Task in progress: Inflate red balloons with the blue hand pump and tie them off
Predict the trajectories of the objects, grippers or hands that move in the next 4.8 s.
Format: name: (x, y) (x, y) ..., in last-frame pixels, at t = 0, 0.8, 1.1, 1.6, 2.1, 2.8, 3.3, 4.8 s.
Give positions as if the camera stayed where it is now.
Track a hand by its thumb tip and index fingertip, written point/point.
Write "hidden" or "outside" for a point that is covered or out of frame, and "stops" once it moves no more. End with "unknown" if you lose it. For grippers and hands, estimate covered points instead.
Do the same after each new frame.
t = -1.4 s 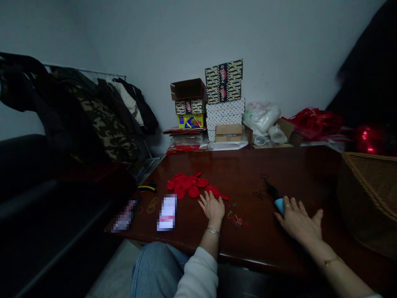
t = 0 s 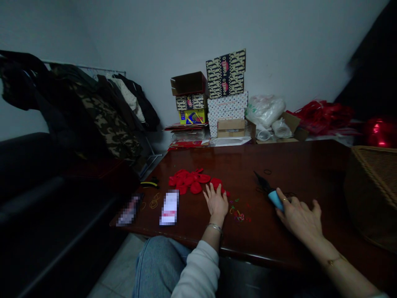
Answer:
blue and black hand pump: (274, 197) (267, 198) (267, 198) (267, 199) (266, 198) (266, 198) (266, 198) (252, 204)
red balloon: (216, 184) (216, 184) (216, 184) (216, 184) (216, 184) (220, 182) (219, 182) (224, 177)
left hand: (224, 194)/(219, 185) (225, 190)/(215, 191) (228, 189)/(215, 190) (227, 191)/(219, 191) (229, 186)/(219, 189) (225, 189)/(224, 188) (230, 188)/(223, 191) (220, 174)/(222, 175)
right hand: (280, 207)/(279, 191) (275, 209)/(271, 191) (275, 208)/(271, 191) (274, 208)/(270, 190) (274, 208)/(270, 190) (274, 208)/(270, 190) (275, 208)/(270, 190) (263, 214)/(253, 195)

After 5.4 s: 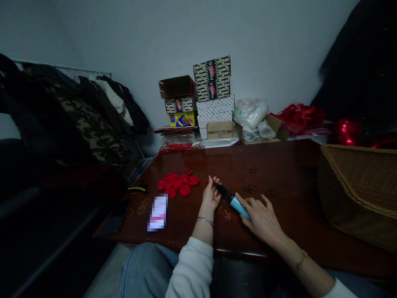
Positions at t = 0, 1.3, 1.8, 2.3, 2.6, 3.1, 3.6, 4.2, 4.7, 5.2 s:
blue and black hand pump: (236, 204) (232, 205) (228, 204) (229, 207) (230, 201) (228, 199) (230, 198) (229, 200) (233, 202) (226, 196)
red balloon: hidden (204, 183) (204, 182) (191, 162) (201, 170) (195, 164) (199, 166) (194, 165) (195, 165) (196, 168)
left hand: (210, 178)/(215, 177) (208, 179)/(217, 178) (207, 176)/(212, 183) (197, 167)/(202, 173) (206, 167)/(211, 174) (202, 166)/(207, 172) (205, 167)/(210, 173) stops
right hand: (245, 212)/(237, 194) (240, 214)/(234, 195) (236, 218)/(229, 197) (239, 221)/(233, 202) (237, 214)/(231, 196) (236, 212)/(230, 193) (239, 212)/(233, 194) (239, 212)/(231, 194) (243, 217)/(236, 198) (236, 210)/(228, 193)

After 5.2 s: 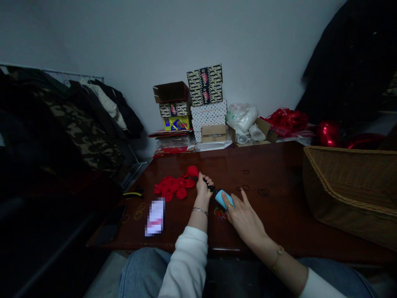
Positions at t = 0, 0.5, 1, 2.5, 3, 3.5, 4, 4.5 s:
blue and black hand pump: (221, 197) (233, 209) (220, 196) (222, 199) (233, 210) (221, 199) (233, 213) (223, 201)
right hand: (231, 209)/(223, 193) (245, 223)/(236, 206) (231, 208)/(223, 193) (230, 211)/(224, 196) (243, 226)/(236, 207) (230, 210)/(224, 195) (246, 230)/(238, 211) (231, 213)/(226, 196)

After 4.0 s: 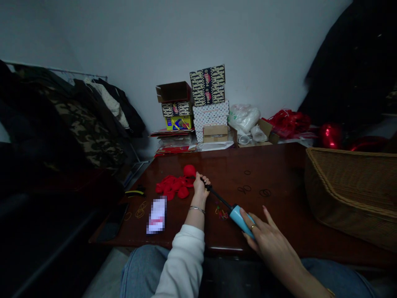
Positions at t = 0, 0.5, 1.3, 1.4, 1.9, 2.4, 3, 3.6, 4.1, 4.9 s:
blue and black hand pump: (235, 213) (225, 200) (232, 205) (229, 200) (219, 189) (231, 202) (219, 190) (233, 205) (222, 193) (230, 204)
red balloon: (189, 171) (196, 171) (193, 170) (195, 168) (197, 167) (191, 165) (198, 167) (193, 169) (198, 168) (194, 168)
left hand: (197, 171)/(200, 177) (205, 172)/(208, 179) (200, 169)/(204, 175) (201, 168)/(205, 174) (204, 166)/(207, 173) (199, 165)/(202, 171) (205, 167)/(209, 174) (201, 169)/(204, 174) (205, 169)/(209, 176) (202, 170)/(204, 176)
right hand: (247, 230)/(241, 210) (233, 212)/(228, 196) (242, 218)/(235, 200) (238, 213)/(232, 196) (225, 200)/(223, 184) (241, 217)/(235, 198) (226, 201)/(224, 185) (243, 220)/(236, 202) (230, 204)/(225, 188) (239, 217)/(234, 199)

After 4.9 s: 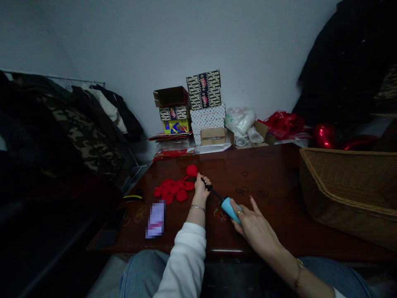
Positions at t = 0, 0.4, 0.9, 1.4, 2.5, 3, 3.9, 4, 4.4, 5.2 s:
blue and black hand pump: (228, 205) (217, 195) (231, 210) (221, 200) (225, 204) (220, 200) (221, 199) (219, 198) (225, 210) (218, 199)
right hand: (236, 219)/(230, 201) (224, 206)/(220, 190) (241, 225)/(234, 206) (228, 210)/(223, 195) (233, 217)/(228, 200) (226, 211)/(223, 195) (227, 210)/(223, 194) (224, 209)/(221, 193) (234, 223)/(229, 205) (224, 210)/(221, 195)

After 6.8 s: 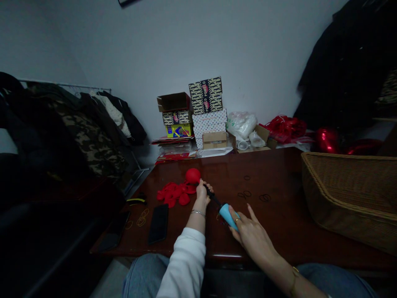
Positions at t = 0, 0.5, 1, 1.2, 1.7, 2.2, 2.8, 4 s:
blue and black hand pump: (226, 212) (229, 214) (221, 208) (228, 215) (230, 218) (220, 205) (234, 220) (233, 221)
right hand: (234, 225)/(229, 207) (237, 227)/(232, 210) (229, 219)/(224, 204) (236, 228)/(231, 211) (239, 233)/(234, 214) (226, 215)/(222, 200) (244, 236)/(238, 217) (242, 238)/(238, 217)

